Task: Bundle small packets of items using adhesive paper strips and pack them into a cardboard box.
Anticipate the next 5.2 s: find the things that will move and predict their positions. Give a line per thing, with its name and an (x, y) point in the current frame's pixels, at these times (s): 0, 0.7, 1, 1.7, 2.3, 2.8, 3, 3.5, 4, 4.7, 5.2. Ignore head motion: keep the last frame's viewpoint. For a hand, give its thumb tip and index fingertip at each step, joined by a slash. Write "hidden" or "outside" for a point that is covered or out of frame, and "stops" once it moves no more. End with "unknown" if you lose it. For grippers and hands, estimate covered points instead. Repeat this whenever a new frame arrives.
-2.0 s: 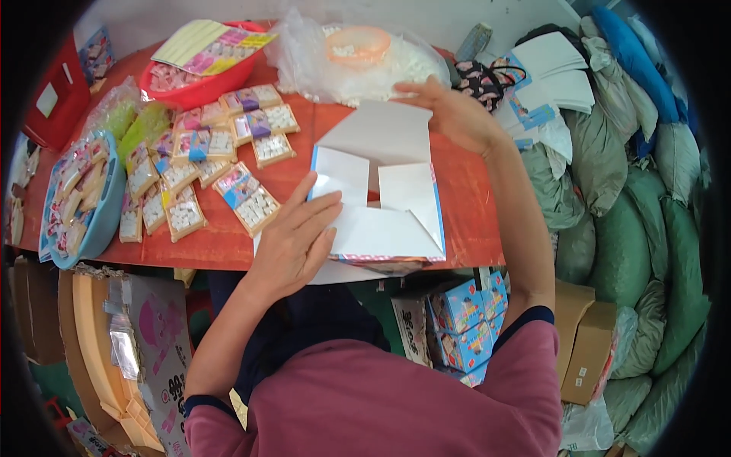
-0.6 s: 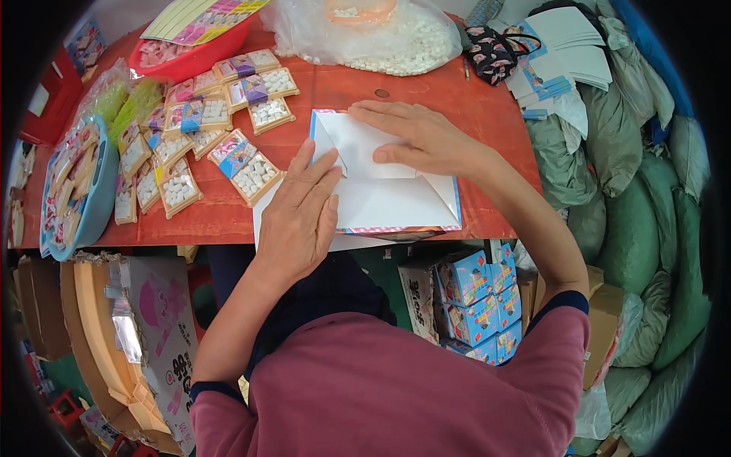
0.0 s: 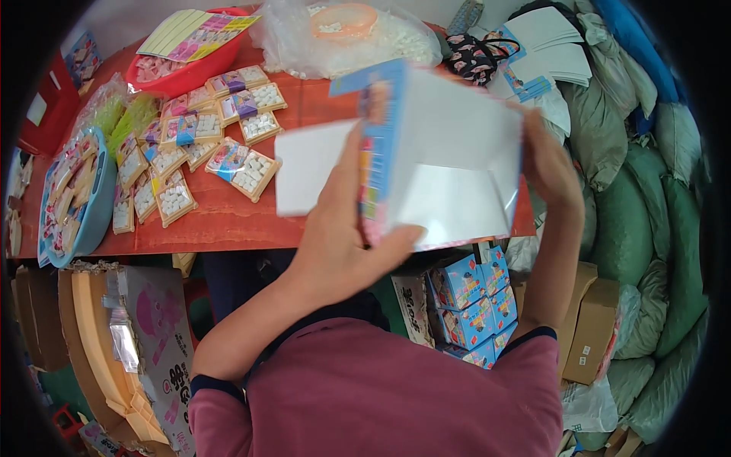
blue printed cardboard box: (440, 158) (398, 133) (396, 130) (389, 121) stops
candy packet with blue band: (242, 169) (242, 169) (242, 169) (242, 169) (234, 190) (225, 193) hidden hidden hidden hidden hidden
candy packet with purple band: (250, 103) (250, 103) (250, 103) (250, 103) (244, 105) (223, 168) hidden hidden hidden hidden hidden
candy packet with blue band: (191, 129) (191, 129) (191, 129) (191, 129) (191, 129) (191, 129) (192, 129) (261, 125) (228, 194) hidden hidden
candy packet with purple band: (238, 81) (238, 81) (238, 81) (238, 81) (238, 81) (238, 81) (238, 81) (238, 81) (238, 81) (248, 104) (269, 175)
stack of candy packets: hidden hidden hidden hidden hidden hidden (225, 194) (226, 210) (227, 198) (231, 197) (252, 172)
left hand: (412, 231)/(359, 131) (381, 194)/(412, 175) (388, 199)/(396, 173) (331, 242)/(327, 235) (223, 193)/(224, 183) (202, 184)/(212, 175) (217, 189)/(213, 184) (213, 205)/(216, 201) (215, 187)/(221, 179) (216, 182)/(214, 183) (269, 198)/(244, 161)
right hand: (531, 113)/(492, 110) (447, 139)/(439, 131) (465, 139)/(445, 138) (304, 187)/(313, 155) (248, 140)/(255, 98) (221, 172)/(235, 125) (203, 142)/(206, 102) (245, 145)/(281, 107) (232, 182)/(242, 128) (231, 117)/(250, 87) (270, 203)/(262, 133)

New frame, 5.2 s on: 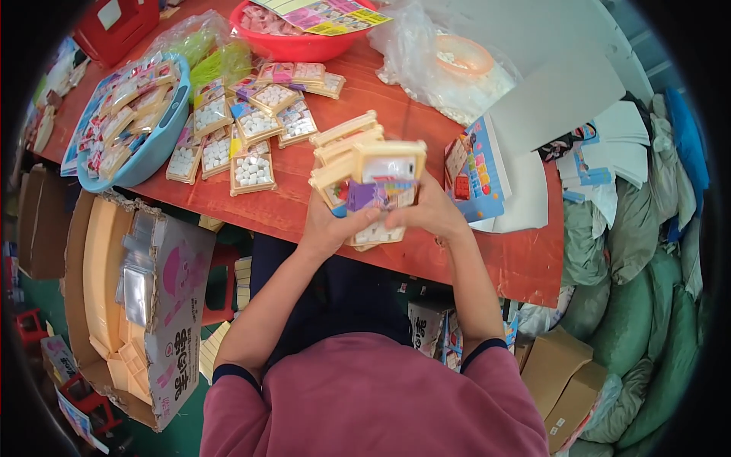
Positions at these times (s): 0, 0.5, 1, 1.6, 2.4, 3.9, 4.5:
blue printed cardboard box: (489, 174) (489, 174) (489, 174) (486, 192) (490, 181) stops
stack of candy packets: (363, 177) (378, 200) (369, 174) (573, 186) (486, 163) hidden hidden
left hand: (374, 211)/(352, 161) (378, 241)/(349, 157) (373, 226)/(349, 169) (471, 179)/(504, 165) (476, 212)/(496, 208) (246, 167)/(218, 171) (263, 182)/(264, 173)
right hand: (378, 217)/(382, 143) (372, 242)/(385, 156) (360, 224)/(354, 171) (576, 204)/(566, 171) (483, 157)/(468, 155) (343, 144)/(359, 137) (280, 113)/(265, 97)

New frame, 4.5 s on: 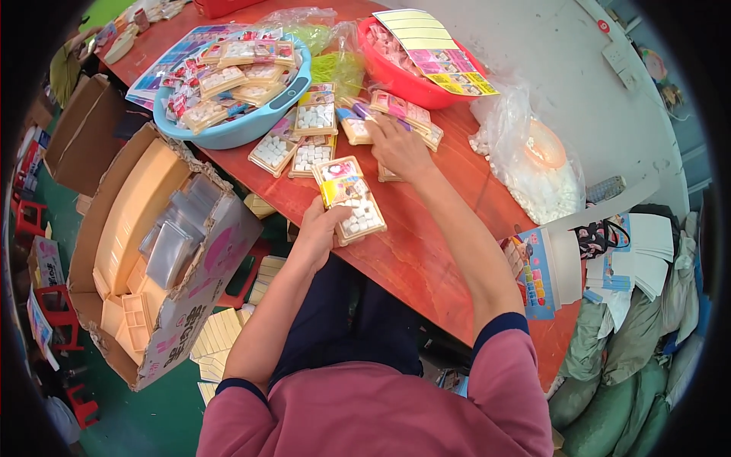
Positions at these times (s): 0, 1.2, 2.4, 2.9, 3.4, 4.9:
stack of candy packets: (348, 200) (341, 206) (353, 198) (419, 223) (419, 224) (547, 287)
left hand: (349, 205)/(349, 196) (332, 193)/(333, 193) (335, 190)/(334, 180) (412, 279)/(398, 200) (409, 271)/(410, 206) (532, 294)/(539, 288)
right hand: (378, 144)/(370, 124) (386, 174)/(411, 150) (357, 198)/(381, 157) (415, 269)/(419, 207) (404, 266)/(402, 215) (544, 283)/(536, 275)

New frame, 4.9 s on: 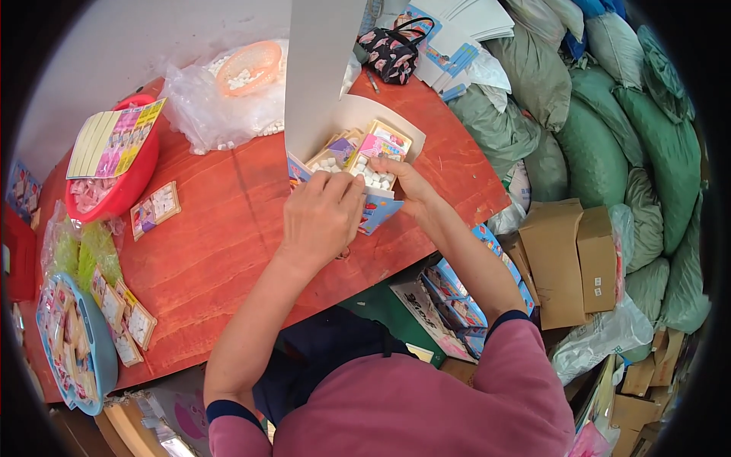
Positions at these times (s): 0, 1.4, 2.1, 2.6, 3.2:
blue printed cardboard box: (354, 177) (354, 180) (354, 182) (349, 176) (313, 197)
stack of candy packets: (379, 157) (371, 162) (367, 162) (362, 152) hidden
left hand: (353, 199)/(354, 184) (325, 176)/(322, 168) (324, 169)/(324, 165) (327, 160)/(323, 151) (168, 304)/(162, 300)
right hand: (370, 161)/(359, 160) (358, 165)/(355, 165) (354, 173)/(371, 202) (361, 168)/(384, 170) (162, 282)/(166, 255)

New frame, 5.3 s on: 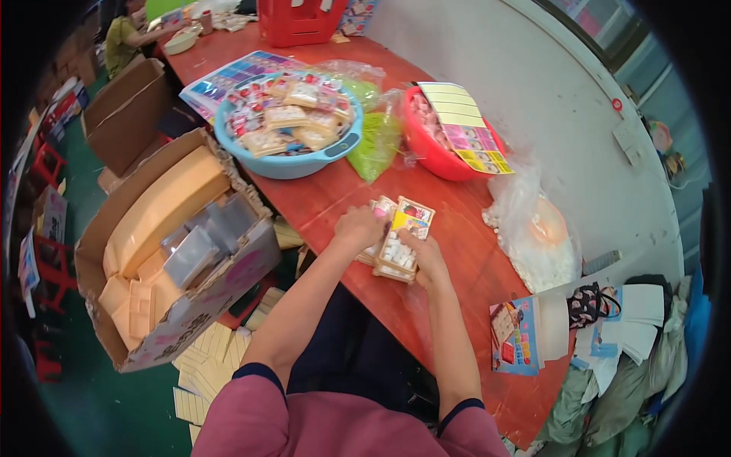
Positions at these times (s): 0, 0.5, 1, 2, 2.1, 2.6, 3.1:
stack of candy packets: (402, 239) (393, 226) (362, 231) (423, 271) (427, 277) (430, 289) (512, 314)
left hand: (387, 217)/(363, 216) (405, 231)/(402, 218) (365, 235)/(368, 219) (419, 298)/(423, 258) (421, 309)/(427, 263) (424, 326)/(420, 257) (482, 303)/(489, 249)
right hand: (400, 230)/(399, 228) (415, 211)/(404, 210) (317, 107)/(317, 77) (416, 309)/(440, 248) (422, 315)/(453, 258) (398, 315)/(427, 275) (495, 334)/(518, 295)

